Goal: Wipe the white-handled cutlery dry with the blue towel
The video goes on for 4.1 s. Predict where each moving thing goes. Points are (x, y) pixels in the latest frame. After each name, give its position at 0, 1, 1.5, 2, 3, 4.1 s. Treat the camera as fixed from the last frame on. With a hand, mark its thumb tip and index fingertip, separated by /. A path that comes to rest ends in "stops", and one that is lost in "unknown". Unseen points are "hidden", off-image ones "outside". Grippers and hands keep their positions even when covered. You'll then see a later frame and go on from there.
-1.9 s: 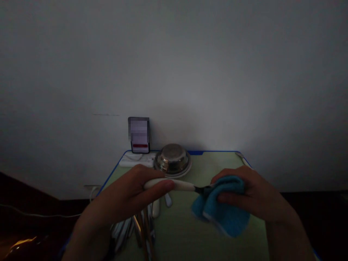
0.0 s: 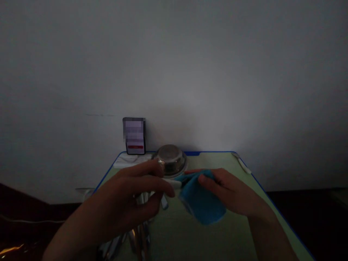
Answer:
white-handled fork: (175, 185) (175, 191) (172, 183) (166, 182) (168, 180) (172, 181)
blue towel: (202, 197) (200, 209) (198, 204) (208, 209) (197, 184) (193, 192)
left hand: (157, 193)/(176, 196) (172, 196)/(178, 189) (165, 188)/(174, 180) (162, 187)/(170, 182) (165, 181)/(170, 177) (169, 183)/(174, 180)
right hand: (198, 178)/(185, 179) (192, 189)/(180, 178) (196, 181)/(198, 178) (204, 185)/(203, 184) (210, 179)/(203, 178) (191, 189)/(187, 177)

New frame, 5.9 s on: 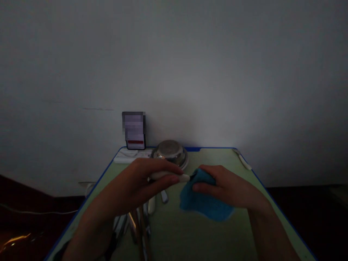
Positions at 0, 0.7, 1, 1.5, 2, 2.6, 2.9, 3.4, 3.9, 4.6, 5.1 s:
white-handled fork: (182, 178) (177, 188) (176, 181) (178, 185) (182, 181) (181, 178) (178, 178) (187, 181) (183, 172) (181, 166) (152, 172)
blue towel: (206, 196) (199, 212) (201, 207) (203, 196) (208, 211) (214, 203) (212, 202) (210, 204) (203, 189) (197, 173) (217, 161)
left hand: (175, 180)/(182, 176) (172, 190)/(177, 187) (171, 182)/(177, 180) (174, 187)/(180, 183) (175, 180)/(184, 179) (171, 181)/(179, 177) (169, 180)/(176, 178) (180, 182)/(187, 182) (180, 179)/(179, 174) (182, 172)/(175, 182) (147, 183)/(147, 196)
right hand: (193, 190)/(197, 187) (184, 199)/(197, 201) (189, 191)/(190, 188) (202, 177)/(191, 176) (192, 190)/(191, 191) (201, 181)/(204, 188) (201, 182)/(200, 187) (197, 183)/(201, 189) (194, 169)/(194, 171) (199, 160)/(194, 153) (219, 149)/(216, 149)

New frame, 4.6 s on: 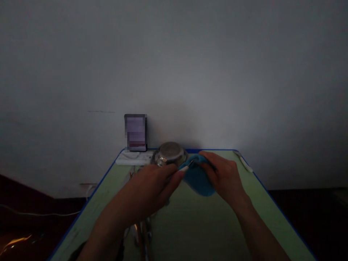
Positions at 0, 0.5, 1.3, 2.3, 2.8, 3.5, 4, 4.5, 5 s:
white-handled fork: (183, 170) (156, 175) (153, 173) (168, 176) (171, 179) (182, 173) (188, 187) (189, 188) (184, 189)
blue towel: (199, 176) (218, 165) (207, 163) (198, 187) (192, 190) (184, 193) (202, 214) (199, 220) (213, 222)
left hand: (184, 175)/(177, 185) (151, 187)/(151, 199) (161, 163)/(167, 154) (166, 166)/(171, 163) (170, 170)/(174, 170) (175, 159)/(178, 157) (171, 178)/(167, 187) (179, 187)/(169, 199) (163, 180)/(159, 192)
right hand: (201, 163)/(195, 156) (220, 153)/(218, 152) (223, 140)/(209, 145) (201, 172)/(188, 167) (196, 179)/(183, 173) (182, 181)/(183, 186) (187, 197)/(189, 195) (183, 197)/(190, 204) (195, 203)/(199, 202)

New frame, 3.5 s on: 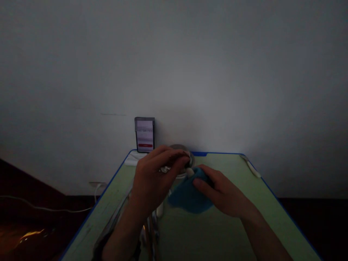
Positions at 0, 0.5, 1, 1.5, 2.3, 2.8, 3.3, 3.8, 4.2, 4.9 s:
white-handled fork: (192, 174) (197, 188) (197, 189) (193, 189) (194, 184) (209, 188) (211, 188) (206, 184) (200, 187) (205, 176)
blue towel: (193, 193) (210, 214) (208, 219) (222, 222) (218, 219) (232, 217) (216, 210) (206, 206) (214, 216) (215, 180)
left hand: (186, 160)/(188, 158) (181, 178)/(176, 187) (188, 187)/(179, 198) (174, 179)/(169, 191) (182, 176)/(174, 184) (179, 184)/(178, 191) (194, 195)/(186, 205) (193, 187)/(186, 196) (180, 180)/(172, 190) (173, 182)/(171, 193)
right hand: (191, 182)/(192, 186) (196, 197)/(198, 195) (192, 197)/(199, 204) (204, 202)/(207, 202) (202, 197)/(208, 201) (217, 198)/(218, 199) (204, 194)/(204, 197) (197, 189)/(197, 190) (199, 198)/(203, 200) (213, 182)/(206, 172)

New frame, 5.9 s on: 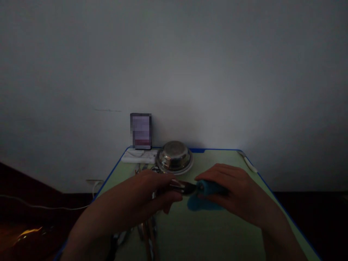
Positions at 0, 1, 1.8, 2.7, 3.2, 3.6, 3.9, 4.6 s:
blue towel: (207, 196) (209, 208) (209, 209) (208, 210) (208, 216) (208, 206) (207, 199) (208, 196)
left hand: (178, 197)/(178, 199) (183, 188)/(183, 184) (184, 188)/(184, 186) (186, 189)/(185, 185) (181, 187)/(181, 193) (180, 184)/(182, 191) (179, 185)/(182, 191) (180, 177)/(184, 181)
right hand: (202, 197)/(197, 182) (198, 202)/(196, 192) (197, 202)/(197, 195) (195, 204)/(197, 197) (195, 203)/(199, 200) (202, 199)/(199, 194) (202, 198)/(201, 181) (209, 179)/(199, 173)

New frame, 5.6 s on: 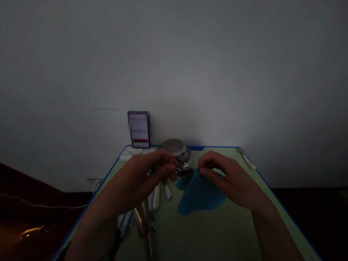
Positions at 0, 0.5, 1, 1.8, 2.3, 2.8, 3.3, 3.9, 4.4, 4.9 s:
white-handled fork: (198, 175) (199, 176) (196, 176) (198, 182) (201, 174) (200, 177) (195, 183) (200, 185) (201, 179) (205, 180)
blue towel: (200, 191) (202, 196) (197, 195) (207, 203) (217, 185) (215, 194) (209, 204) (212, 212) (219, 207) (211, 203)
left hand: (172, 169)/(176, 171) (173, 170)/(176, 173) (176, 167)/(178, 172) (171, 176)/(171, 183) (173, 183)/(172, 183) (176, 185)/(182, 169) (181, 188)/(186, 181) (184, 189)/(189, 184) (173, 184)/(177, 169) (181, 191)/(187, 176)
right hand: (200, 172)/(200, 171) (199, 177)/(199, 173) (190, 185)/(190, 185) (194, 192)/(192, 189) (209, 179)/(203, 169) (204, 191)/(204, 177) (194, 199)/(198, 190) (196, 196)/(200, 195) (203, 190)/(207, 191) (199, 187)/(203, 190)

